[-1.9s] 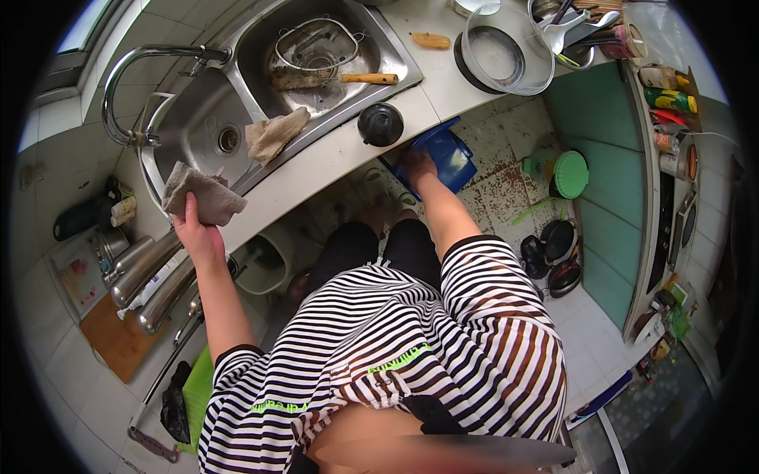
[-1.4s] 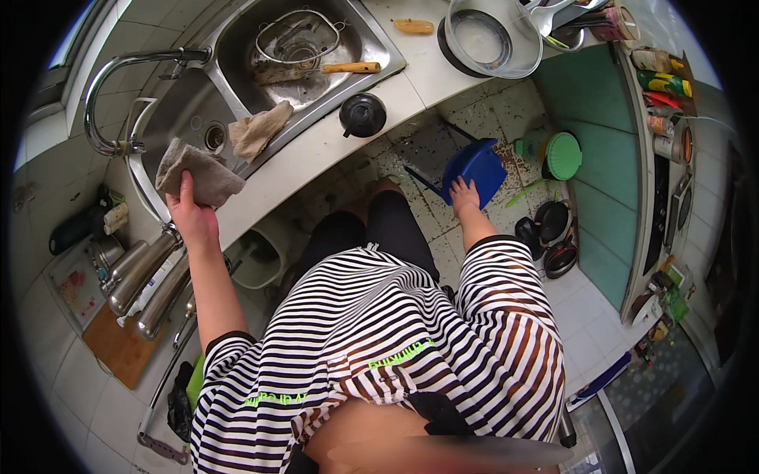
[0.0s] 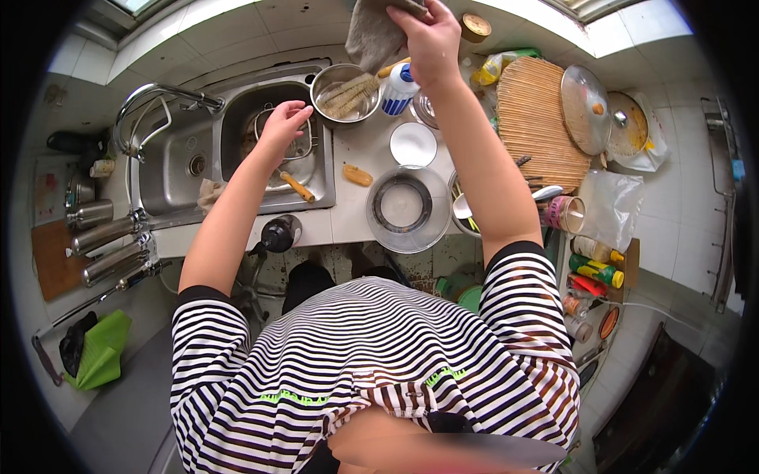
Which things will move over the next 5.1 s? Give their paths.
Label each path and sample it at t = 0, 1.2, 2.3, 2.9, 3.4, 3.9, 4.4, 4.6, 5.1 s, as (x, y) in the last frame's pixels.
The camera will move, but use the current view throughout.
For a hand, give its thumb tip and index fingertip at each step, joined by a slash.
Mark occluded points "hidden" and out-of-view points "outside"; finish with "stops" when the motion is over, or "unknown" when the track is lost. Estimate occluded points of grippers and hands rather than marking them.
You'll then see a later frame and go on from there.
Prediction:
gray dishcloth: (377, 31) (349, 52) stops
steel pot with a brush in it: (345, 94) (223, 2) hidden outside stops
white and blue filter cartridge: (400, 89) (400, 89) (293, 48) (186, 196) (191, 163) stops
chrome gooseneck faucet: (145, 92) (145, 92) (145, 92) (145, 92) (145, 92) (145, 92) (182, 78) (197, 61) (209, 67)
left hand: (309, 107)/(305, 103) (193, 8)/(199, 15) (229, 148)/(218, 132) (180, 194)/(194, 198) (192, 184)/(180, 185) (184, 198)/(177, 193) (186, 176)/(186, 174) (189, 156)/(192, 154) (170, 147)/(178, 146)
right hand: (392, 9)/outside (464, 118)/(462, 104) (286, 38)/(307, 3) (229, 131)/(237, 113) (331, 95)/(350, 78) (201, 160)/(211, 153) (201, 105)/(198, 108) (206, 82)/(205, 79) (187, 144)/(185, 140)

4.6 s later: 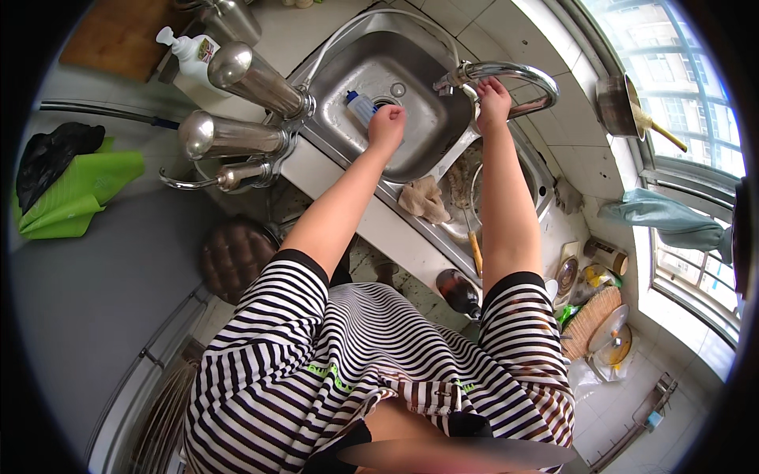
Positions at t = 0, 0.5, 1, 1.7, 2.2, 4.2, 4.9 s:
white and blue filter cartridge: (362, 109) (362, 109) (362, 109) (362, 109) (385, 107) (377, 106) (377, 106)
chrome gooseneck faucet: (514, 71) (512, 87) (512, 87) (513, 97) (516, 90) (510, 81) (509, 74)
left hand: (402, 111)/(402, 111) (395, 80)/(403, 90) (404, 91)/(403, 101) (408, 114)/(405, 110) (395, 131)/(393, 119) (401, 91)/(408, 106) (411, 83)/(412, 93)
right hand: (487, 83)/(484, 77) (409, 96)/(406, 87) (408, 107)/(402, 103) (493, 99)/(489, 94) (415, 142)/(419, 131) (478, 99)/(477, 90) (484, 75)/(487, 73)

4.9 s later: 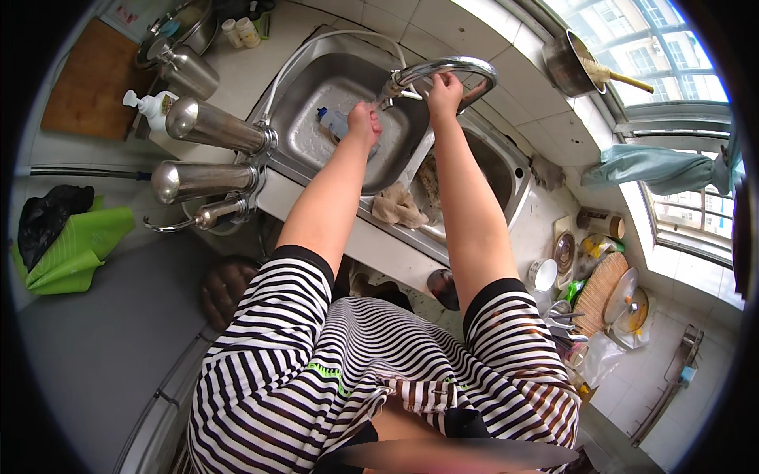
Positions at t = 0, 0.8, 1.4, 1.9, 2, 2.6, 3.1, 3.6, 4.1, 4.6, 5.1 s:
white and blue filter cartridge: (338, 124) (338, 124) (338, 124) (338, 134) (336, 136) (330, 139) (336, 140) stops
stainless steel water purifier with spout: (210, 166) (210, 166) (210, 166) (210, 166) (210, 166) (210, 166) (210, 166) (215, 160) (217, 161) (206, 172) (195, 185)
left hand: (365, 98)/(368, 107) (350, 97)/(360, 103) (370, 122)/(372, 126) (379, 155)/(367, 151) (373, 157)/(359, 156) (362, 148)/(357, 136) (322, 216)/(314, 209) (247, 209)/(233, 190) (252, 204)/(240, 195) (250, 217)/(232, 195) (234, 239)/(232, 233)
right hand: (434, 73)/(437, 70) (425, 75)/(431, 74) (396, 132)/(406, 116) (383, 135)/(389, 123) (383, 138)/(391, 122) (378, 156)/(380, 155) (350, 178)/(346, 172) (260, 217)/(252, 190) (259, 216)/(247, 189) (239, 231)/(239, 198) (240, 240)/(244, 214)

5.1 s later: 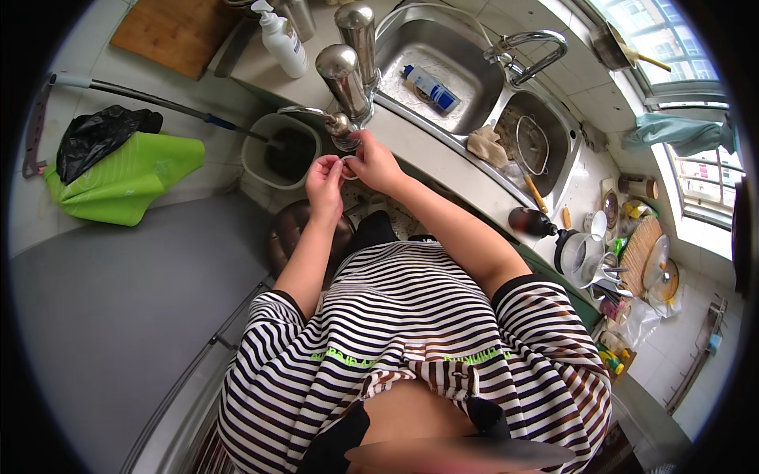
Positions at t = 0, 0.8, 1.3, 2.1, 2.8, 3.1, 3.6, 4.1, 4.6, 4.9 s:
stainless steel water purifier with spout: (346, 77) (348, 74) (358, 77) (359, 81) (359, 83) (363, 81) (356, 83) (356, 83) (356, 83) (363, 82)
left hand: (337, 161)/(335, 156) (375, 146)/(365, 134) (378, 145)/(373, 134) (393, 153)/(375, 129) (393, 152)/(374, 128) (392, 153)/(374, 128) (395, 153)/(375, 128) (394, 152)/(377, 129) stops
right hand: (348, 160)/(355, 135) (360, 137)/(366, 121) (363, 131)/(373, 125) (379, 140)/(387, 114) (382, 141)/(394, 111) (376, 138)/(390, 118) (376, 115)/(398, 117) (383, 115)/(403, 119) (374, 120)/(400, 111) (375, 142)/(397, 119)

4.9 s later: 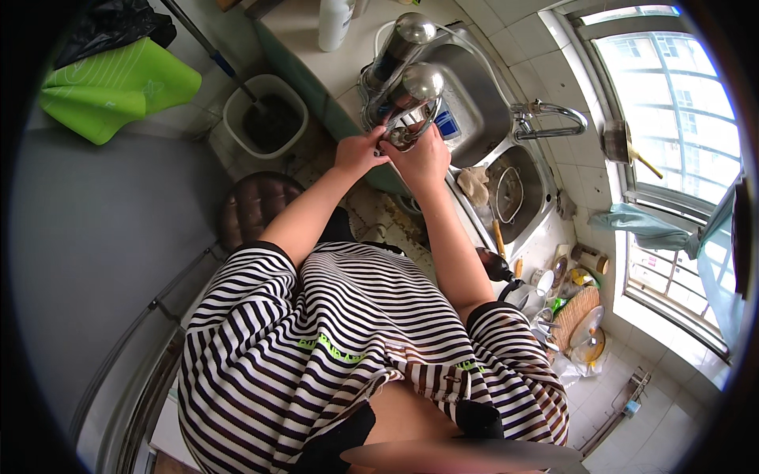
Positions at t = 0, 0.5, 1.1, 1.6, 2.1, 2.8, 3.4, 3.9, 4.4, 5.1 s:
stainless steel water purifier with spout: (409, 89) (407, 87) (407, 87) (408, 86) (408, 86) (406, 86) (402, 87) (376, 69) (370, 66) (364, 59)
left hand: (383, 157)/(385, 130) (388, 158)/(383, 132) (389, 158)/(376, 132) (385, 155)/(379, 132) (384, 154)/(378, 132) (389, 156)/(377, 132) (386, 156)/(376, 133) (376, 146)/(367, 126) (372, 143)/(363, 126) (367, 141)/(355, 130)
right hand: (384, 147)/(414, 133) (387, 146)/(413, 131) (387, 146)/(411, 130) (387, 145)/(410, 127) (384, 146)/(408, 126) (385, 147)/(406, 128) (382, 148)/(412, 128) (383, 145)/(405, 132) (374, 146)/(403, 129) (373, 140)/(394, 124)

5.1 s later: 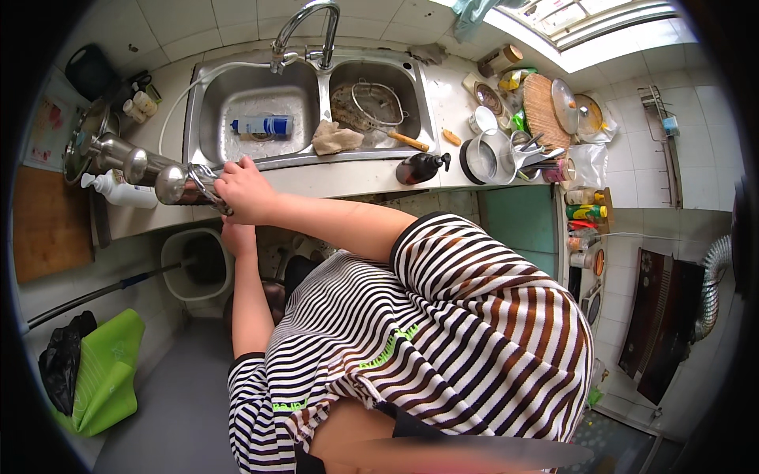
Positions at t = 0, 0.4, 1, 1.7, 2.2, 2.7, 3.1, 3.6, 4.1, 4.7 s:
stainless steel water purifier with spout: (173, 182) (176, 182) (193, 176) (204, 166) (207, 163) stops
left hand: (247, 208)/(234, 212) (249, 207)/(232, 207) (258, 207)/(238, 204) (263, 204)/(241, 201) (267, 201)/(242, 200) stops
right hand: (232, 218)/(227, 194) (234, 217)/(231, 190) (238, 214)/(237, 189) (245, 212)/(234, 192) (245, 209)/(231, 191) (243, 211)/(237, 187) (243, 212)/(240, 184) stops

